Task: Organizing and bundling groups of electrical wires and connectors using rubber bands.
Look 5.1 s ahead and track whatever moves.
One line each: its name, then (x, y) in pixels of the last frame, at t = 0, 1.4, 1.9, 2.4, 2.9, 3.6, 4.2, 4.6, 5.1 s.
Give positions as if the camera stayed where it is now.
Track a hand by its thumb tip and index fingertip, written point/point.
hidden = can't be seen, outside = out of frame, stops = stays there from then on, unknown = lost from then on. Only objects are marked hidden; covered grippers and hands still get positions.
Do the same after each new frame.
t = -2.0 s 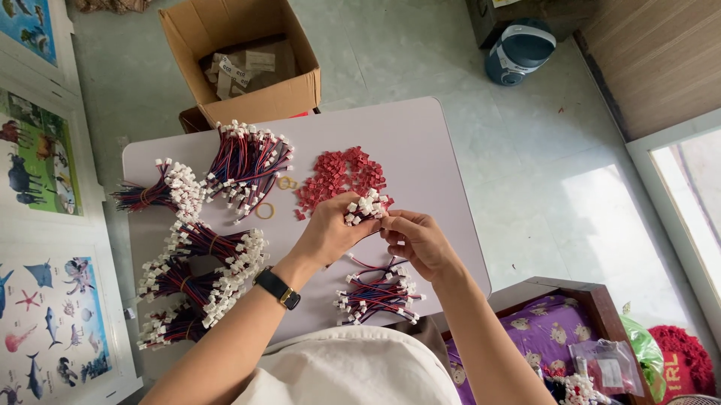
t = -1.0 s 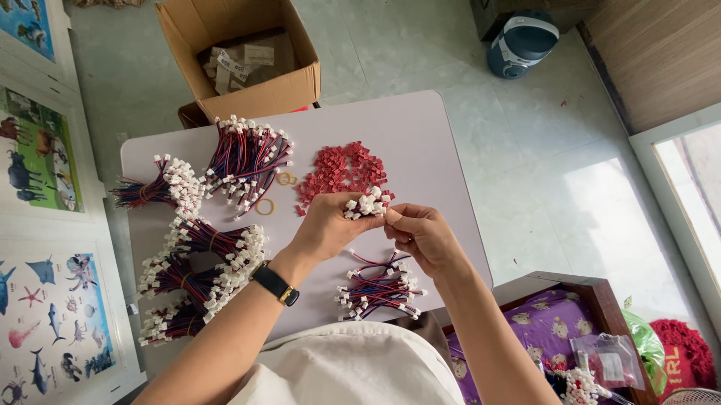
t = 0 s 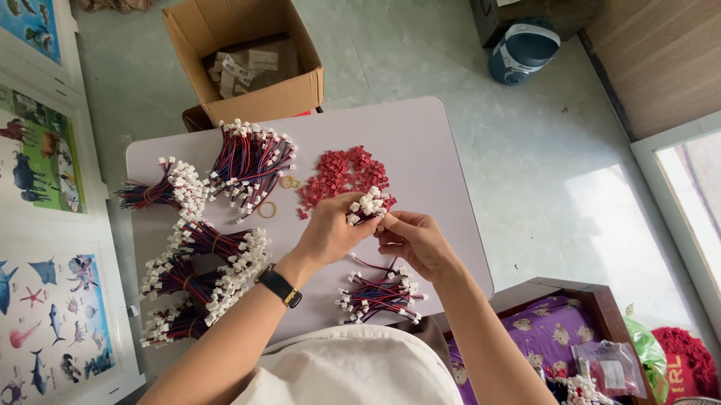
thick bunch of wires with white connectors: (365, 209) (355, 207) (360, 206) (346, 196) (351, 197) (365, 206) stops
red and blue wire with white connectors: hidden hidden hidden (372, 262) (387, 239) (377, 230) stops
left hand: (382, 215)/(372, 220) (377, 221)/(361, 223) (385, 218)/(370, 222) (357, 213)/(341, 218) (371, 212)/(352, 213) (381, 215)/(374, 221) (387, 210)/(375, 225) stops
right hand: (385, 215)/(378, 222) (381, 211)/(378, 217) (386, 206)/(388, 214) (393, 252)/(393, 241) (401, 231)/(399, 214) (395, 215)/(388, 216) (405, 208)/(400, 216) (396, 211)/(392, 215) (395, 207)/(389, 210)

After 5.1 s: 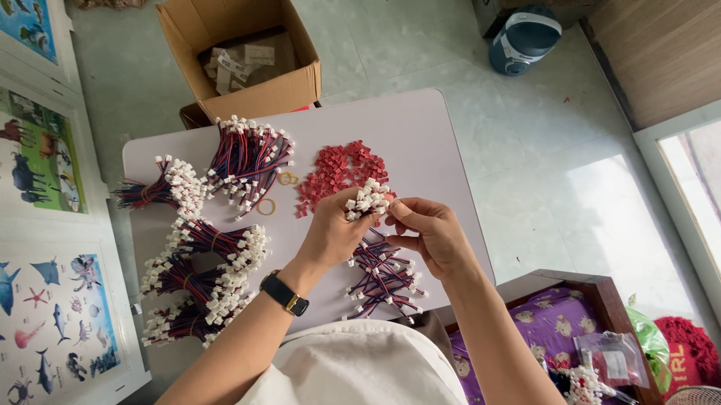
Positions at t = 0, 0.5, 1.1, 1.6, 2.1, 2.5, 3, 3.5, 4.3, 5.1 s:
thick bunch of wires with white connectors: (367, 202) (355, 197) (330, 203) (272, 160) (256, 145) (249, 145) hidden hidden hidden hidden
red and blue wire with white connectors: hidden hidden hidden hidden hidden (326, 247) (334, 263) (350, 239) (344, 236) (351, 239)
left hand: (388, 208)/(378, 222) (380, 212)/(353, 222) (332, 159)/(344, 176) (298, 149)/(291, 162) (278, 167)/(211, 121) (263, 157)/(225, 129) (269, 150)/(260, 158) (309, 216)/(304, 220) (352, 232)/(355, 229) (354, 231)/(360, 229)
right hand: (395, 204)/(389, 207) (389, 204)/(382, 209) (373, 205)/(335, 211) (377, 203)/(362, 209) (331, 259)/(348, 240) (354, 257)/(353, 248) (359, 262)/(350, 257) (365, 257)/(359, 253) (370, 232)/(364, 235) (366, 232)/(360, 235)

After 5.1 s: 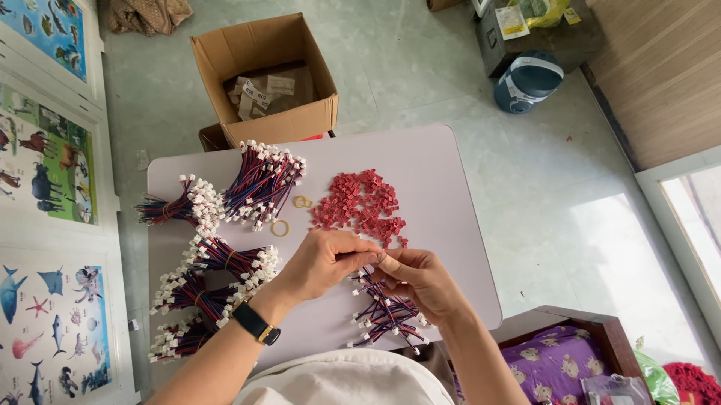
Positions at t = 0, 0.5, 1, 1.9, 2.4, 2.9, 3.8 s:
red and blue wire with white connectors: (370, 263) (376, 245) (327, 243) (366, 248) (370, 254) (385, 245) hidden
red and blue wire with white connectors: hidden hidden hidden (400, 279) (396, 270) (397, 252) (373, 253)
left hand: (375, 255)/(381, 254) (382, 237)/(387, 237) (321, 249)/(319, 252) (377, 256)/(377, 247) (382, 263)/(383, 255) (401, 256)/(403, 246) (383, 241)/(386, 237)
right hand: (383, 257)/(376, 260) (395, 237)/(390, 242) (412, 270)/(412, 262) (415, 274)/(411, 271) (407, 270)/(403, 264) (413, 248)/(407, 248) (391, 237)/(387, 243)

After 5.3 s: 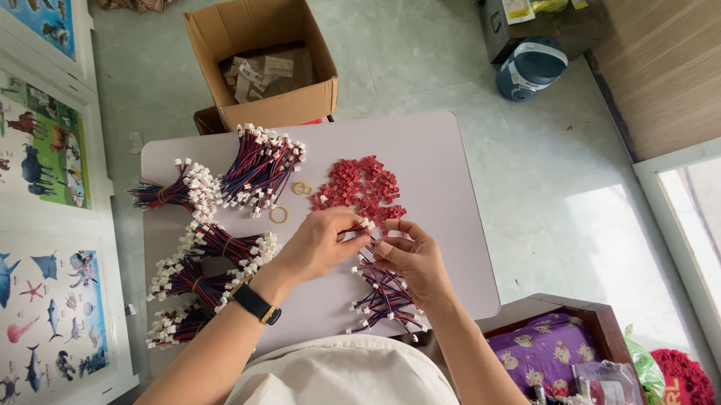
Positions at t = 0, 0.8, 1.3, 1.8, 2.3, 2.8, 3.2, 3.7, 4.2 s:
small bunch of wires with white connectors: (354, 230) (368, 232) (312, 205) (337, 209) (327, 240) (315, 266) (315, 259) (362, 258) (383, 268)
red and blue wire with white connectors: hidden hidden (381, 264) (386, 229) (349, 248) (340, 265) (343, 260) (387, 257) (401, 261)
left hand: (365, 240)/(364, 237) (388, 241)/(368, 251) (310, 210)/(308, 205) (336, 217)/(336, 215) (349, 249)/(346, 238) (328, 279)/(334, 259) (338, 273)/(337, 255) (378, 272)/(379, 259) (376, 280)/(395, 255)
right hand: (377, 244)/(386, 224) (394, 234)/(387, 237) (396, 272)/(398, 271) (407, 238)/(406, 232) (355, 241)/(348, 242) (357, 263)/(353, 248) (353, 258)/(348, 263) (394, 259)/(389, 267) (416, 266)/(409, 270)

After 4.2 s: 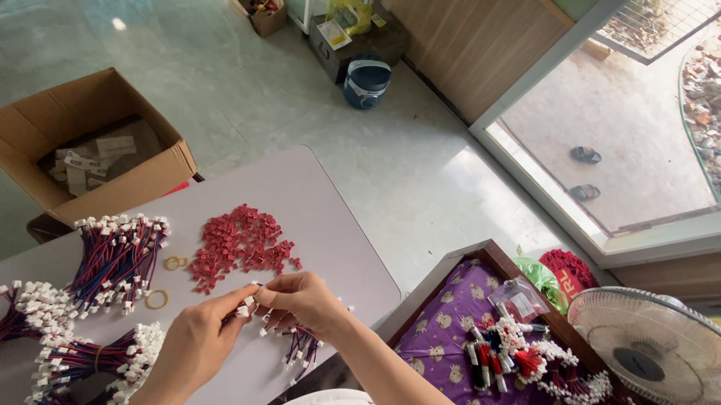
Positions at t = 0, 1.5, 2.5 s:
small bunch of wires with white connectors: (241, 309) (176, 272) (203, 302)
red and blue wire with white connectors: hidden (255, 283) (223, 295)
left hand: (238, 323)/(250, 292) (187, 282)/(185, 281) (215, 312)/(220, 280)
right hand: (267, 293)/(265, 299) (271, 257)/(273, 263) (232, 289)/(227, 291)

